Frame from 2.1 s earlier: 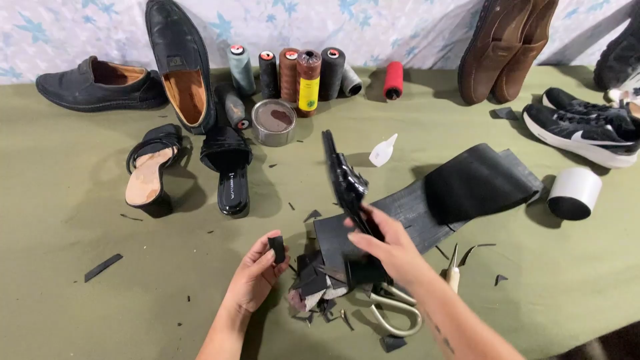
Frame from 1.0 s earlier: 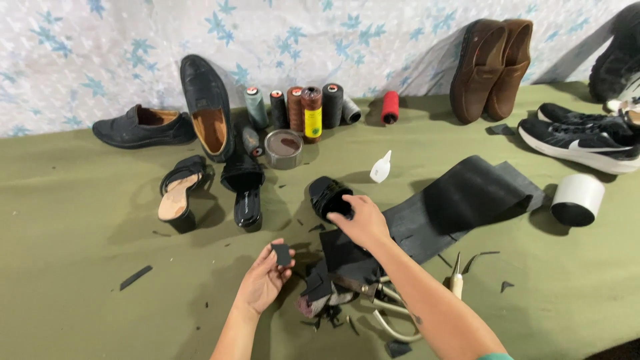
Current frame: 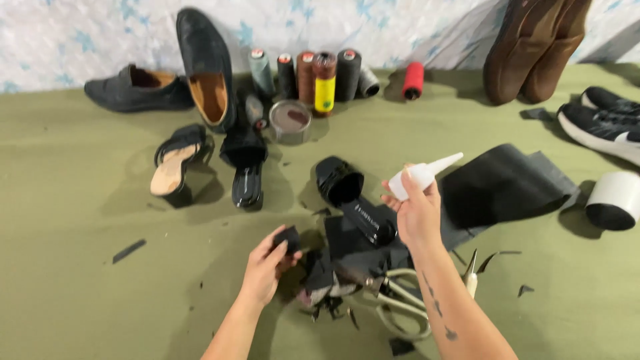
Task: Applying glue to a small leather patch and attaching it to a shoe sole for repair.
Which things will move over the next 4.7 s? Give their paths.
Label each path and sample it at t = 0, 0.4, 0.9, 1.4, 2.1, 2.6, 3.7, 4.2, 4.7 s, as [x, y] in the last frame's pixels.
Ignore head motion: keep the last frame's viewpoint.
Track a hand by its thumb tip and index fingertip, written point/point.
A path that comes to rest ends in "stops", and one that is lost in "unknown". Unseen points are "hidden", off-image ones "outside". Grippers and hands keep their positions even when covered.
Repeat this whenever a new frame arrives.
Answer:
small black leather patch: [287, 240] [270, 245] [284, 253] [285, 255] [285, 255] [286, 248] [294, 241] [296, 241] [301, 245]
white plastic glue bottle: [413, 180] [320, 240] [316, 244] [312, 257] [324, 245] [334, 238] [328, 232] stops
small white conical glue cap: [450, 160] [300, 215] [294, 222] [283, 233] [252, 253] [233, 264] stops
left hand: [285, 243]/[286, 228] [271, 251]/[258, 230] [272, 249]/[261, 237] [291, 233]/[293, 233] [270, 258]/[256, 246] [292, 249]/[285, 251] [279, 234]/[297, 223] [272, 230]/[302, 225] [291, 241]/[306, 230]
right hand: [407, 173]/[408, 168] [311, 257]/[324, 237] [311, 252]/[313, 241] [304, 266]/[304, 251] [324, 249]/[328, 234] [331, 239]/[339, 226] [315, 238]/[335, 216] [315, 238]/[332, 211] [313, 239]/[331, 212]

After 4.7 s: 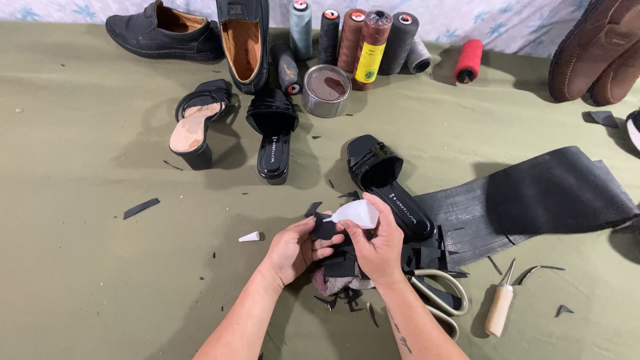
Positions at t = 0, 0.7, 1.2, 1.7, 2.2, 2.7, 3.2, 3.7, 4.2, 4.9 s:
white plastic glue bottle: [356, 214] [342, 210] [342, 196] [342, 193] [344, 196] [345, 201] [346, 194] [341, 191] [337, 198] [344, 195]
left hand: [314, 220]/[330, 210] [315, 218]/[325, 202] [314, 218]/[323, 201] [314, 217]/[325, 201] [315, 217]/[326, 204] [313, 215]/[325, 204] [313, 215]/[324, 204] [314, 217]/[326, 204] [311, 215]/[323, 204] [310, 215]/[319, 196]
right hand: [341, 223]/[364, 196] [324, 220]/[341, 194] [324, 207]/[341, 181] [321, 205]/[339, 180] [320, 206]/[339, 180] [326, 210]/[343, 186] [330, 202]/[349, 179] [319, 200]/[340, 177] [322, 208]/[341, 183] [327, 202]/[347, 178]

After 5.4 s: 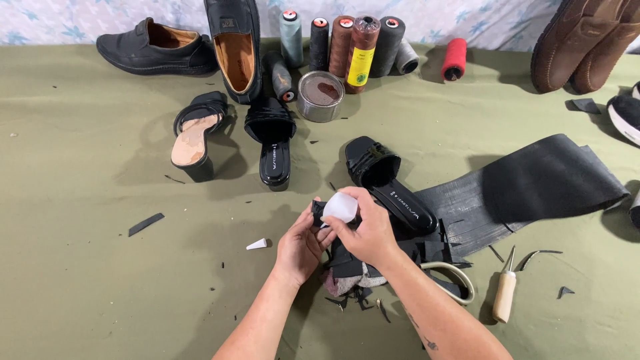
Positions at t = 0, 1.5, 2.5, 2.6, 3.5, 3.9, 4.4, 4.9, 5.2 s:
white plastic glue bottle: [340, 208] [354, 193] [349, 193] [350, 192] [340, 202] [339, 203] [341, 203] [346, 204] [350, 200]
left hand: [311, 217]/[316, 198] [312, 218]/[320, 201] [315, 218]/[326, 202] [314, 218]/[324, 202] [302, 210]/[323, 203] [296, 206]/[324, 203] [296, 205]/[323, 202] [289, 204]/[320, 201] [289, 204]/[319, 202]
right hand: [327, 218]/[342, 192] [341, 198]/[361, 177] [330, 199]/[349, 177] [330, 200]/[349, 178] [325, 209]/[344, 185] [325, 210]/[345, 186] [326, 211]/[345, 188] [330, 213]/[349, 189] [335, 207]/[355, 186]

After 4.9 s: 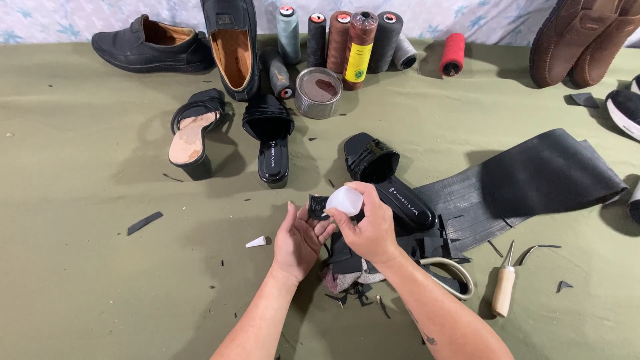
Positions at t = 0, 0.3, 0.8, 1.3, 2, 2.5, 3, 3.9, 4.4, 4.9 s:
small black leather patch: [318, 207] [318, 206] [319, 207] [318, 208] [319, 207] [317, 210] [316, 210] [315, 212] [336, 205] [326, 209]
white plastic glue bottle: [344, 201] [348, 197] [347, 195] [343, 202] [380, 186] [479, 174] [509, 148] [448, 142] [451, 141] [455, 141]
left hand: [287, 201]/[318, 198] [287, 201]/[317, 199] [292, 203]/[317, 205] [291, 202]/[318, 204] [290, 203]/[320, 201] [292, 205]/[320, 200] [289, 206]/[317, 199] [290, 209]/[316, 204] [309, 197]/[330, 195] [301, 204]/[325, 200]
right hand: [328, 209]/[347, 186] [334, 204]/[353, 183] [331, 203]/[353, 180] [327, 210]/[347, 187] [383, 185]/[394, 173] [492, 175]/[476, 165] [518, 154]/[511, 144] [425, 148]/[456, 145] unknown

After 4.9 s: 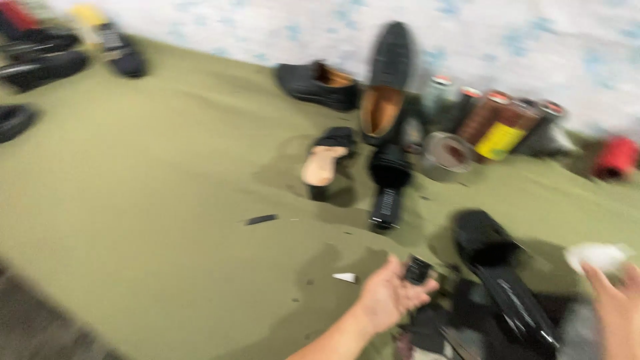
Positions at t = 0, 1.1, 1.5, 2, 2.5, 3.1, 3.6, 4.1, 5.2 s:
glossy black heeled sandal: [502, 278] [529, 256] [518, 247] [521, 249] [520, 252] [549, 262] outside outside outside
small black leather patch: [417, 271] [431, 281] [450, 310] [450, 312] [451, 311] [452, 309] outside outside [482, 359]
white plastic glue bottle: [595, 257] [625, 268] stops
left hand: [394, 256]/[418, 262] [401, 272]/[431, 266] [417, 282]/[461, 278] [419, 283]/[461, 282] [417, 283]/[456, 291] [451, 330]/[460, 289] outside outside outside/[492, 344]
right hand: [584, 266]/[602, 266] [536, 248]/[517, 230] [505, 245]/[493, 222] [497, 256]/[491, 230] [494, 259]/[489, 230] [543, 341]/[532, 259] outside outside outside/[566, 342]

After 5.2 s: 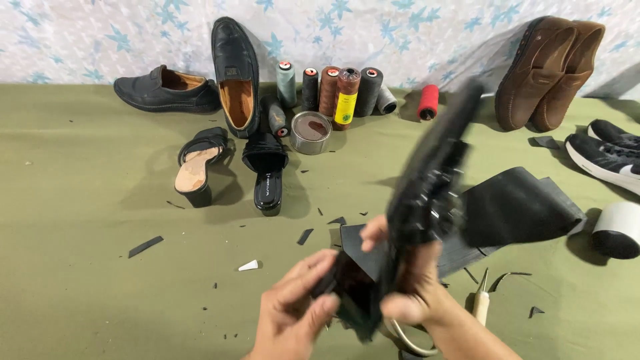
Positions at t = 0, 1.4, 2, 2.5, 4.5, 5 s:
glossy black heeled sandal: [412, 225] [363, 224] [356, 219] [357, 218] [355, 221] [355, 223]
small black leather patch: [326, 275] [336, 264] [329, 267] [337, 283] hidden hidden
left hand: [333, 301]/[332, 260] [355, 280]/[325, 242] [349, 280]/[319, 248] [348, 301]/[324, 267] [346, 266]/[345, 234] [346, 271]/[344, 238]
right hand: [391, 305]/[391, 239] [364, 244]/[352, 220] [348, 260]/[341, 222] [341, 282]/[334, 229] unknown

